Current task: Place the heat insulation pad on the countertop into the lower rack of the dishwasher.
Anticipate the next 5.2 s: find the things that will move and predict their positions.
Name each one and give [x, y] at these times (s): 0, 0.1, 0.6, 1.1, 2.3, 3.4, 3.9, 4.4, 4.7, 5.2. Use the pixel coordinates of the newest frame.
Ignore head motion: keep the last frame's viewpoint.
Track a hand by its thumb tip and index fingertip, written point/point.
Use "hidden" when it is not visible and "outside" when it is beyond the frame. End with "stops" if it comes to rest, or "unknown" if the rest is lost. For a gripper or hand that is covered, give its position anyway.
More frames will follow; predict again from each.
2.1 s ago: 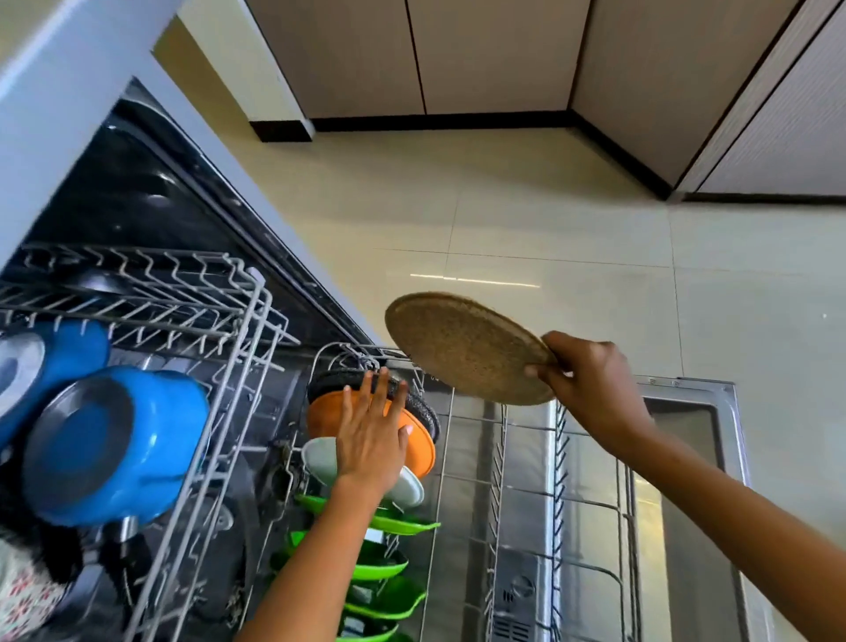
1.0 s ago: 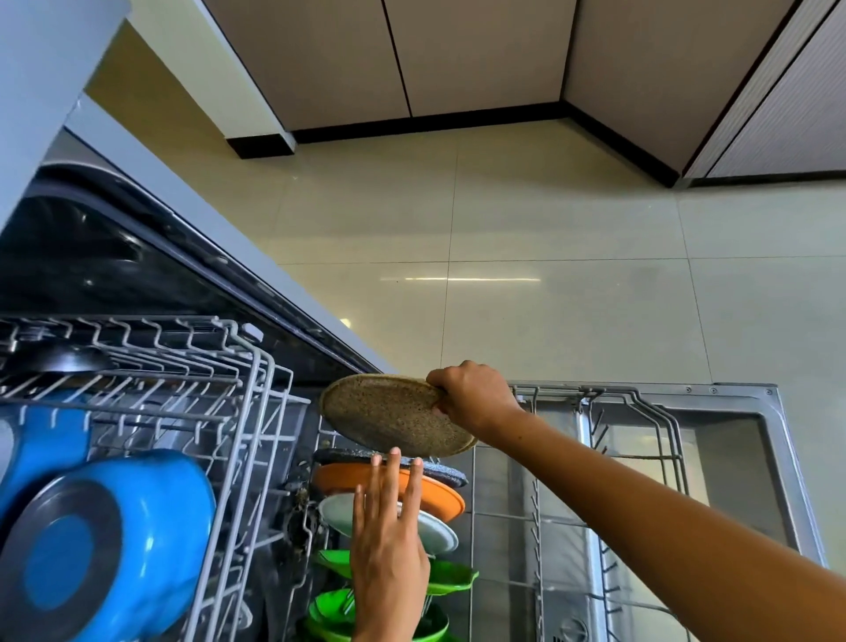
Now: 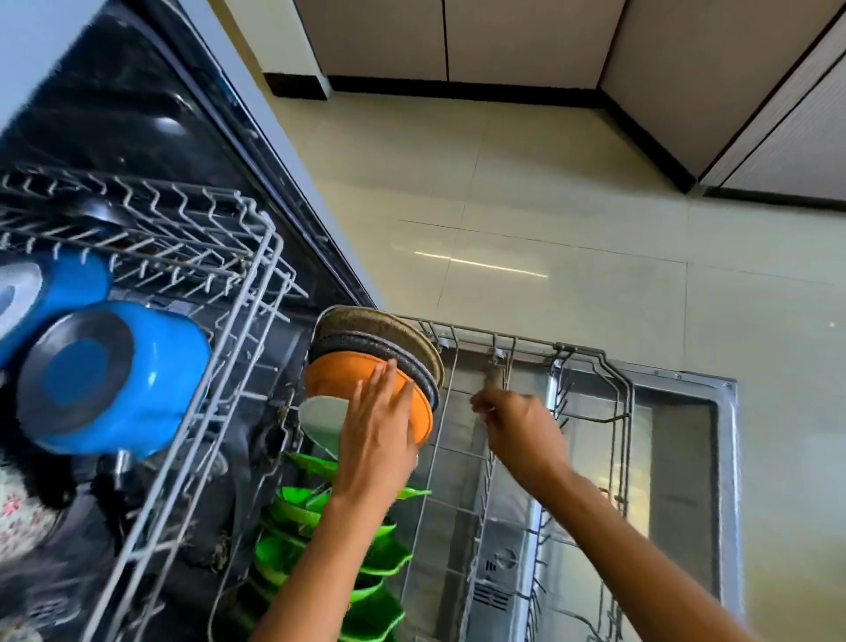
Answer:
dark grey speckled round heat pad: hidden hidden hidden hidden hidden hidden hidden hidden [614, 577] [532, 327]
left hand: [403, 418]/[410, 379] [409, 472]/[421, 428] unknown
right hand: [485, 409]/[469, 399] [495, 436]/[476, 427] unknown

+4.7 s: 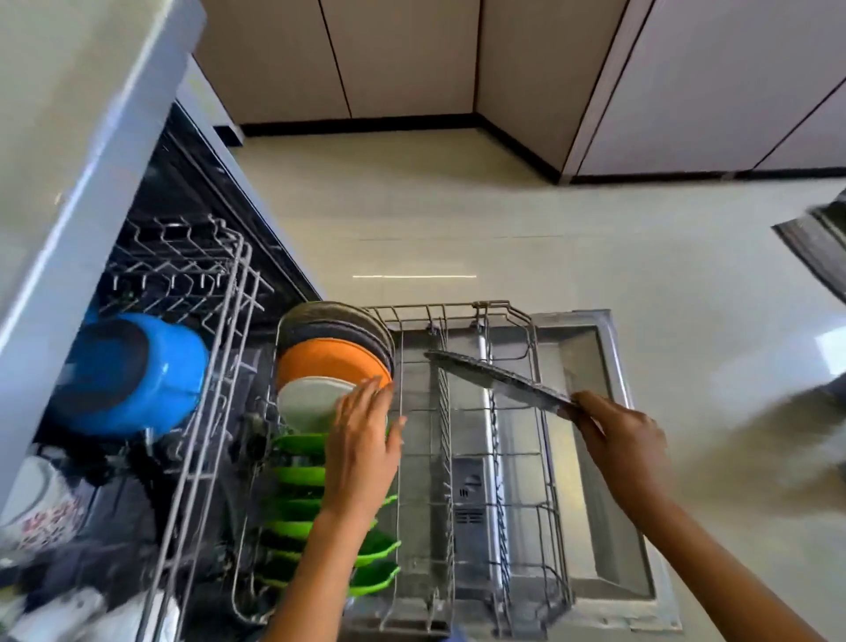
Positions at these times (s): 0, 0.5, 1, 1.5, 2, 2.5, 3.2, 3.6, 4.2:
dark grey speckled round heat pad: [502, 383] [436, 269] [372, 256] [356, 265] [346, 285] [323, 305] [333, 298] stops
left hand: [398, 425]/[390, 391] [378, 330]/[365, 298] [374, 333]/[359, 303] [377, 326]/[350, 303] [375, 344]/[350, 339] [371, 357]/[350, 339] [362, 333]/[355, 311] [329, 593]/[331, 529] unknown
right hand: [567, 409]/[571, 408] [483, 298]/[494, 300] [413, 264]/[422, 268] [385, 261]/[400, 262] [369, 274]/[374, 273] [358, 311]/[343, 282] [416, 339]/[398, 329] [431, 483]/[396, 462] unknown

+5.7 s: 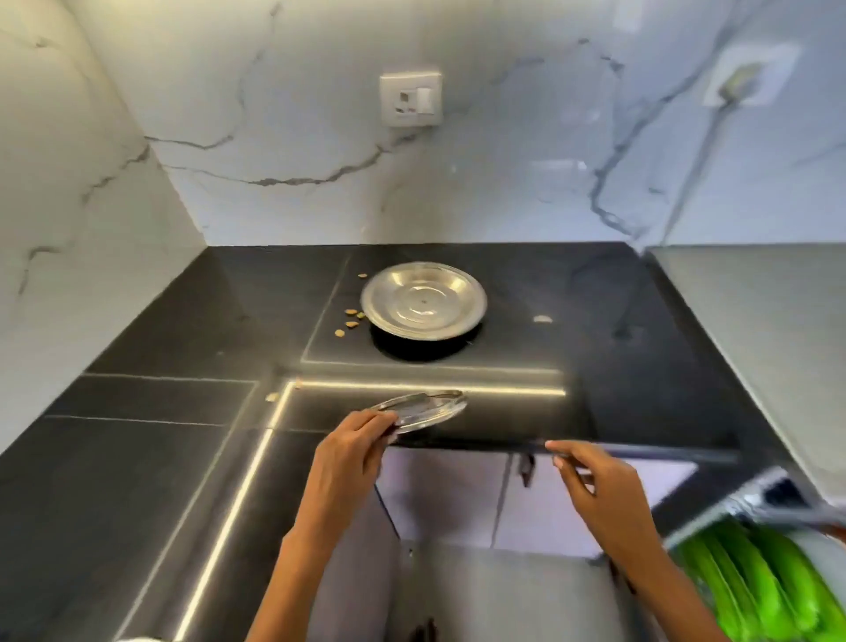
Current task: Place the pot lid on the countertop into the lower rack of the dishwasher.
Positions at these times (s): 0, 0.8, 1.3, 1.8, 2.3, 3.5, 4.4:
small glass pot lid with black knob: [416, 412] outside outside outside outside outside outside
left hand: [389, 432]/[395, 418] outside outside outside outside outside outside
right hand: [553, 459]/[544, 448] outside outside outside outside outside outside

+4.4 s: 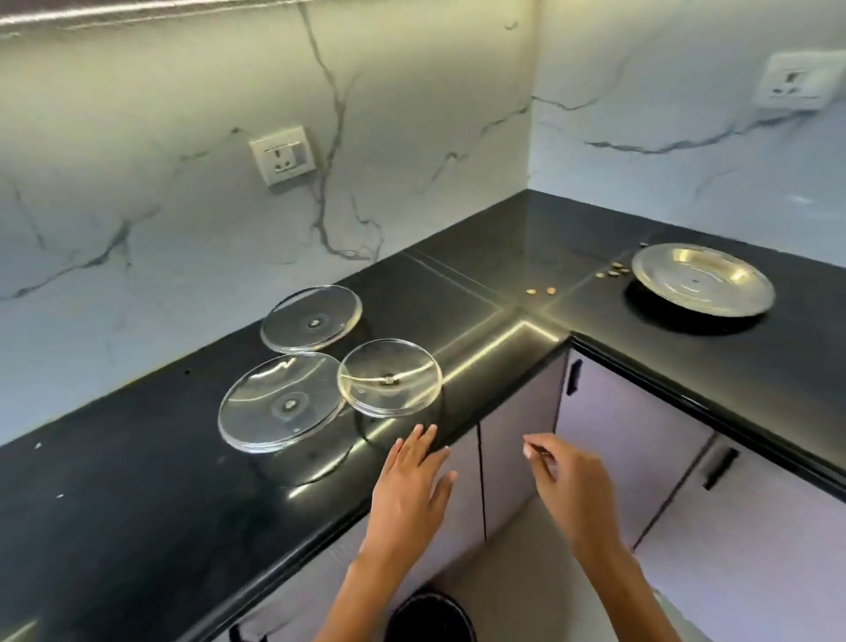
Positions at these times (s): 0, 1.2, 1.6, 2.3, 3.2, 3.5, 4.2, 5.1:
medium glass pot lid with black knob: [390, 377] outside outside outside outside outside outside outside
left hand: [450, 471]/[448, 456] [764, 552]/[790, 557] outside outside outside outside outside outside
right hand: [530, 455]/[528, 448] outside outside outside outside outside outside outside

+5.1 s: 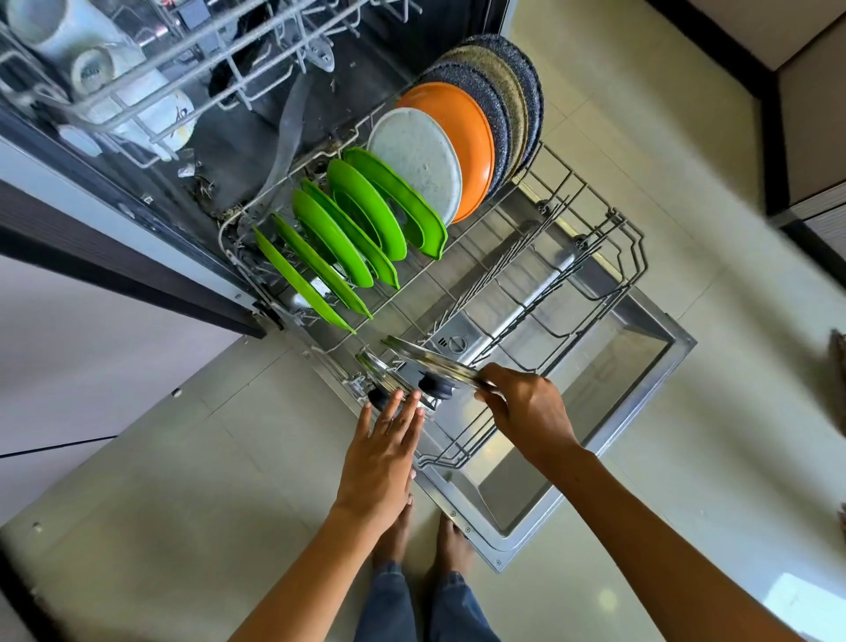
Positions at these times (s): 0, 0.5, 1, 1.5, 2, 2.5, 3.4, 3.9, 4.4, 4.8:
medium glass pot lid with black knob: [438, 365] [433, 361] [433, 358] [419, 353] [417, 354] [409, 350] [443, 348] [437, 335] [454, 336] [451, 342]
left hand: [409, 490]/[413, 415] [413, 489]/[414, 412] [412, 492]/[415, 412] [411, 493]/[416, 412] [412, 491]/[416, 412] [416, 489]/[419, 412] [422, 496]/[422, 416] [420, 499]/[420, 417] [422, 502]/[423, 410] [424, 506]/[423, 410]
right hand: [480, 389]/[478, 379] [468, 379]/[470, 375] [471, 375]/[471, 369] [453, 363]/[446, 356] [460, 371]/[457, 366] [441, 369]/[440, 367] [479, 380]/[481, 377] [471, 364]/[472, 364] [492, 369]/[494, 367] [491, 377]/[493, 379]

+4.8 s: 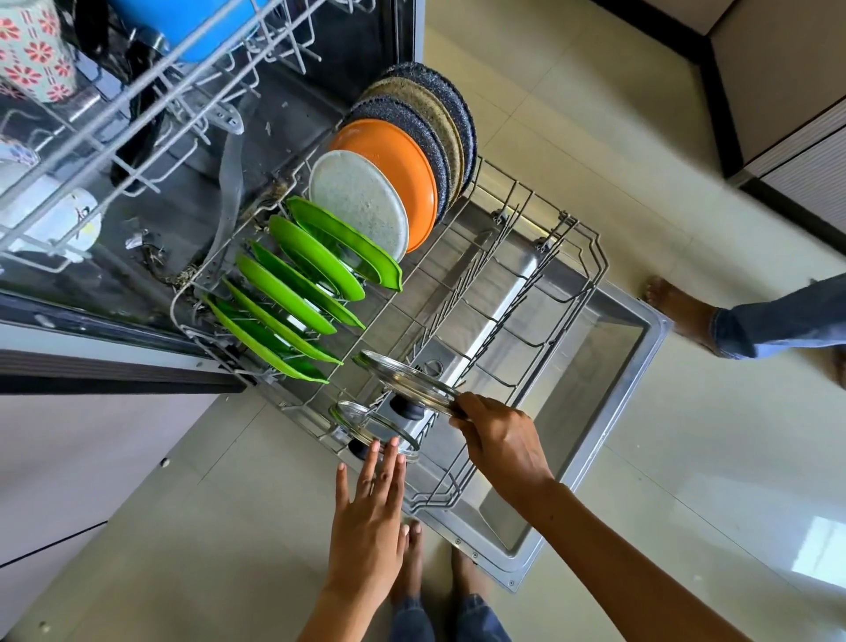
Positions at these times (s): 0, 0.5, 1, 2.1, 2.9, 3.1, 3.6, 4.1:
medium glass pot lid with black knob: [411, 384] [412, 402] [406, 400] [412, 392] [413, 407] [412, 415] [400, 412] [388, 398]
left hand: [416, 552]/[399, 453] [417, 549]/[402, 454] [418, 547]/[400, 456] [417, 546]/[400, 458] [415, 520]/[394, 463] [410, 537]/[396, 461] [403, 530]/[388, 461] [412, 512]/[389, 467]
right hand: [457, 413]/[459, 414] [459, 432]/[461, 427] [454, 420]/[456, 419] [461, 415]/[464, 407] [461, 433]/[461, 429] [462, 441]/[460, 438] [438, 434]/[442, 433] [437, 433]/[438, 420]

